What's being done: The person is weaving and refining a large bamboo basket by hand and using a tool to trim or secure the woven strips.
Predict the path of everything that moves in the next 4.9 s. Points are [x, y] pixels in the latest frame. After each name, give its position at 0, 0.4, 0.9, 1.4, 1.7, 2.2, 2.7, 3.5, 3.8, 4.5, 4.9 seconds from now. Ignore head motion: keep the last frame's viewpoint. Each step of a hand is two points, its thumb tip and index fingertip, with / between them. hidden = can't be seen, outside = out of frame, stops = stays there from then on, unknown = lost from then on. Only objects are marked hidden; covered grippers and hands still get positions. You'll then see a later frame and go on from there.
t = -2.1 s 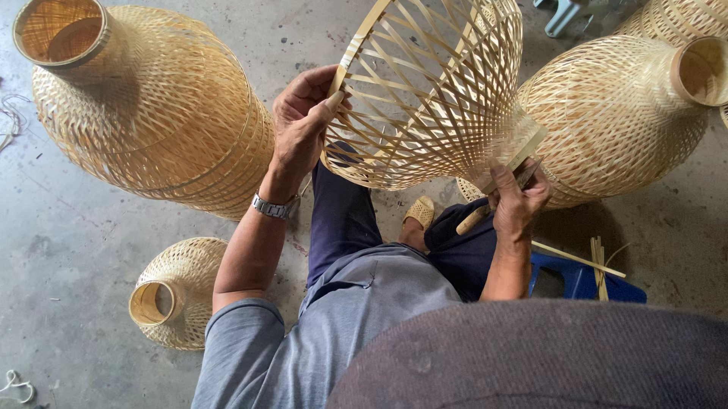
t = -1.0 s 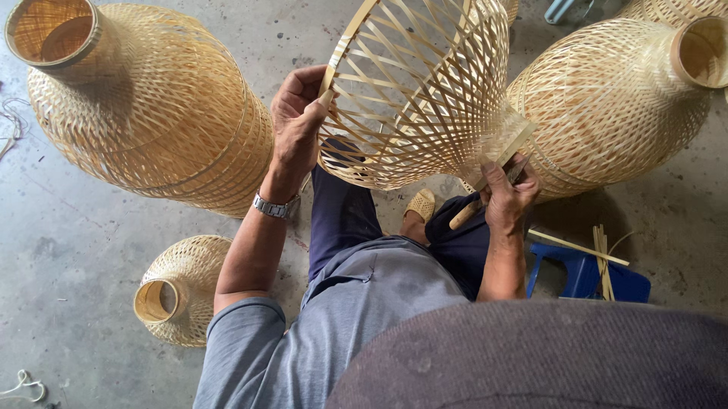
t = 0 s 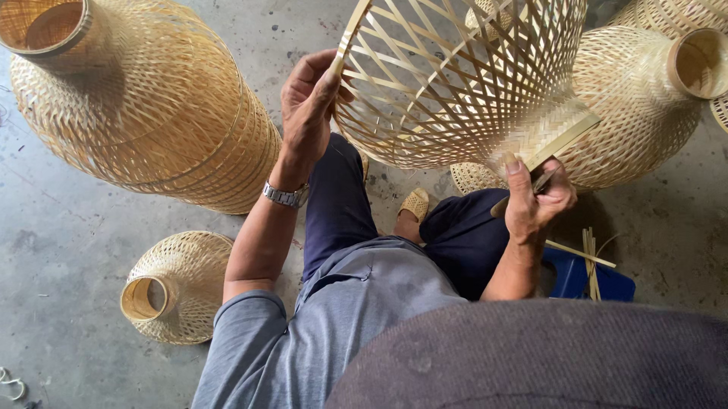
open-weave bamboo basket: [466, 77] [470, 76] [485, 79] [486, 78] [485, 78] [477, 75] [460, 72] [477, 75] [477, 78] [469, 93] [473, 92]
wooden-handled knife: [521, 193] [524, 192] [533, 183] [532, 178] [526, 178] [517, 185] [509, 186] hidden hidden hidden hidden
left hand: [332, 76]/[340, 55] [342, 67]/[344, 51] [404, 112]/[393, 80] [409, 114]/[401, 84] [422, 103]/[413, 86] [335, 53]/[352, 64] [341, 93]/[353, 87] [375, 61]/[376, 33] [365, 62]/[376, 47] [369, 65]/[388, 42] [368, 69]/[381, 44]
right hand: [515, 160]/[518, 169] [510, 155]/[515, 164] [512, 153]/[523, 173] [512, 147]/[523, 171] [507, 151]/[518, 169] [497, 156]/[516, 184] [505, 138]/[518, 170] [498, 165]/[507, 180] [495, 170]/[511, 195] [519, 162]/[526, 176] [523, 169]/[526, 180]

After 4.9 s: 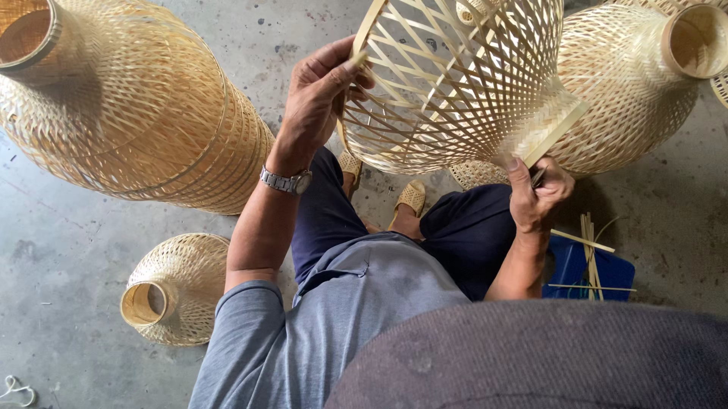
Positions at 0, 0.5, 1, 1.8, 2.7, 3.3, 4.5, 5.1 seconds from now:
open-weave bamboo basket: [457, 82] [460, 82] [464, 76] [468, 76] [410, 38] [404, 25] [528, 85] [468, 58]
wooden-handled knife: hidden hidden hidden [579, 139] [516, 114] [446, 102] hidden [456, 190]
left hand: [349, 65]/[361, 39] [352, 71]/[367, 42] [345, 60]/[351, 32] [335, 64]/[343, 51] [309, 48]/[304, 21] [340, 64]/[340, 36] [410, 153]/[428, 127] [371, 119]/[381, 87]
right hand: [513, 157]/[517, 168] [518, 158]/[525, 172] [520, 144]/[527, 159] [505, 90]/[532, 99] [510, 41]/[515, 66] [481, 36]/[471, 50] [514, 78]/[502, 78] [470, 120]/[458, 128]

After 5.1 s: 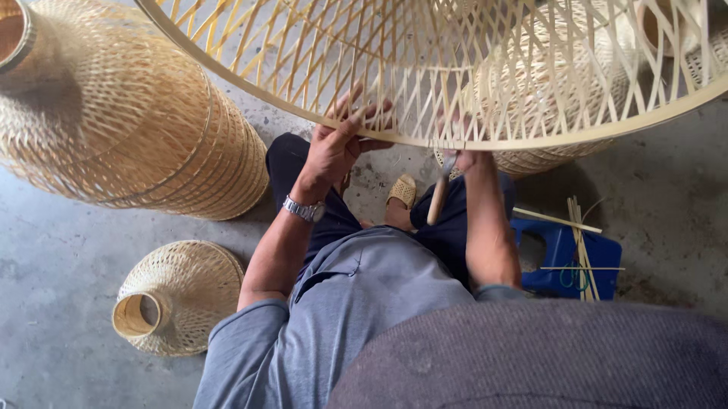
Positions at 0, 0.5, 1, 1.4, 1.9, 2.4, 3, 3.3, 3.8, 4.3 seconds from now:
open-weave bamboo basket: [449, 51] [411, 35] [409, 40] [423, 37] [437, 32] [439, 28] [442, 30] [436, 29] [436, 26] [443, 19]
wooden-handled knife: [442, 184] [451, 188] [452, 147] [469, 97] [464, 92] [458, 93] [455, 97] [450, 96] [442, 84] [443, 81]
left hand: [353, 115]/[362, 82] [326, 91]/[322, 57] [341, 104]/[333, 68] [343, 104]/[341, 70] [348, 106]/[340, 68] [346, 106]/[340, 70] [345, 109]/[339, 73] [343, 107]/[342, 77] [343, 110]/[337, 75] [341, 108]/[335, 73]
right hand: [454, 113]/[442, 122] [471, 151]/[439, 150] [402, 119]/[406, 75] [390, 90]/[372, 37] [386, 89]/[367, 37] [378, 92]/[361, 36] [376, 86]/[359, 71] [373, 84]/[355, 70] [369, 56]/[356, 35] [371, 71]/[353, 28]

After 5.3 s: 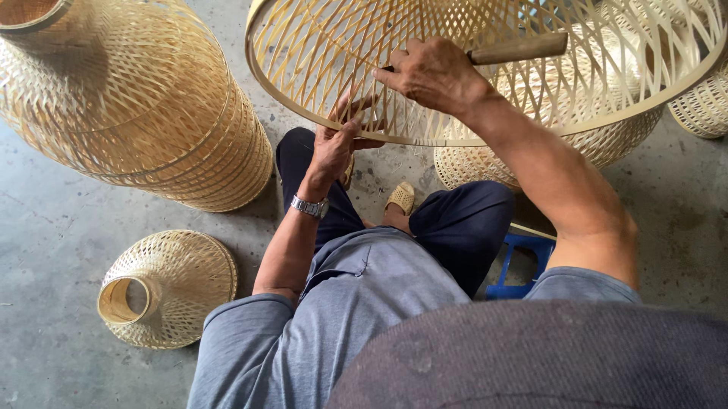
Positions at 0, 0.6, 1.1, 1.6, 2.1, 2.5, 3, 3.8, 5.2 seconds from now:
open-weave bamboo basket: [478, 48] [468, 47] [436, 54] [435, 75] [481, 103] [497, 114] [508, 116] [481, 91] [465, 102]
wooden-handled knife: [475, 57] [483, 118] [455, 189] [451, 181] hidden hidden hidden [440, 207] [423, 212]
left hand: [356, 117]/[354, 88] [349, 111]/[346, 84] [345, 102]/[346, 71] [354, 140]/[361, 109] [380, 163]/[396, 147] [358, 132]/[351, 102] [357, 139]/[352, 111] [341, 100]/[332, 66] [344, 123]/[329, 89]
right hand: [397, 68]/[388, 64] [387, 121]/[378, 113] [427, 176]/[439, 182] [464, 112]/[458, 126] [568, 89]/[543, 95] [572, 104]/[546, 106] [563, 129]/[540, 125] [477, 144]/[465, 143] [482, 153]/[457, 139]

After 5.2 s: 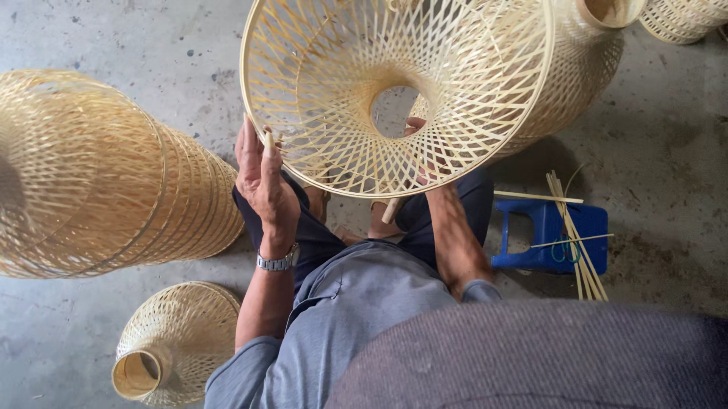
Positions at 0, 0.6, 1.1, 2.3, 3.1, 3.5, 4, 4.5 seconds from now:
open-weave bamboo basket: [396, 85] [397, 84] [395, 85] [248, 81] [224, 90] stops
wooden-handled knife: [396, 202] hidden hidden [503, 102] [465, 59] [461, 57] stops
left hand: [272, 146]/[248, 117] [288, 161]/[261, 131] [297, 163]/[266, 127] [83, 88]/[15, 64] [103, 120]/[35, 78] [107, 121]/[48, 83] [107, 124]/[48, 89] [112, 122]/[54, 92]
right hand: [437, 128]/[409, 121] [436, 126]/[417, 113] [431, 123]/[415, 112] [413, 91]/[417, 38] [382, 67]/[374, 10] [380, 63]/[370, 10] stops

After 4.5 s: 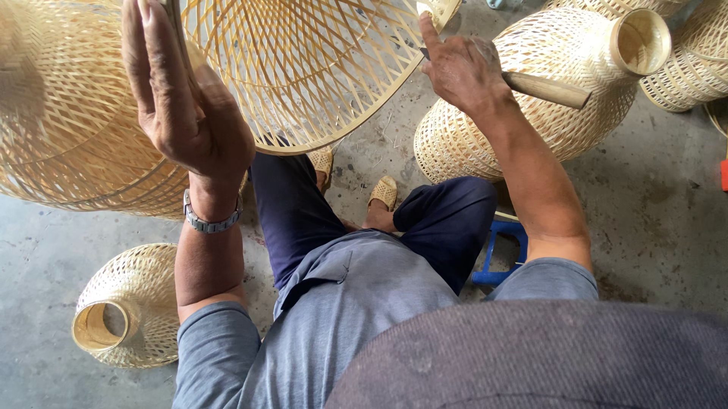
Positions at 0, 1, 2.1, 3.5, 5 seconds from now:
open-weave bamboo basket: [307, 57] [295, 60] [322, 46] [308, 41] [306, 49]
wooden-handled knife: [504, 78] [505, 69] [460, 118] [468, 143] [488, 54]
left hand: [185, 59]/[149, 12] [165, 54]/outside [201, 40]/outside [175, 57]/[117, 14] [175, 79]/[114, 46]
right hand: [426, 68]/[428, 15] [443, 56]/[414, 42] [383, 112]/[362, 101] [429, 111]/[432, 89] [472, 24]/outside

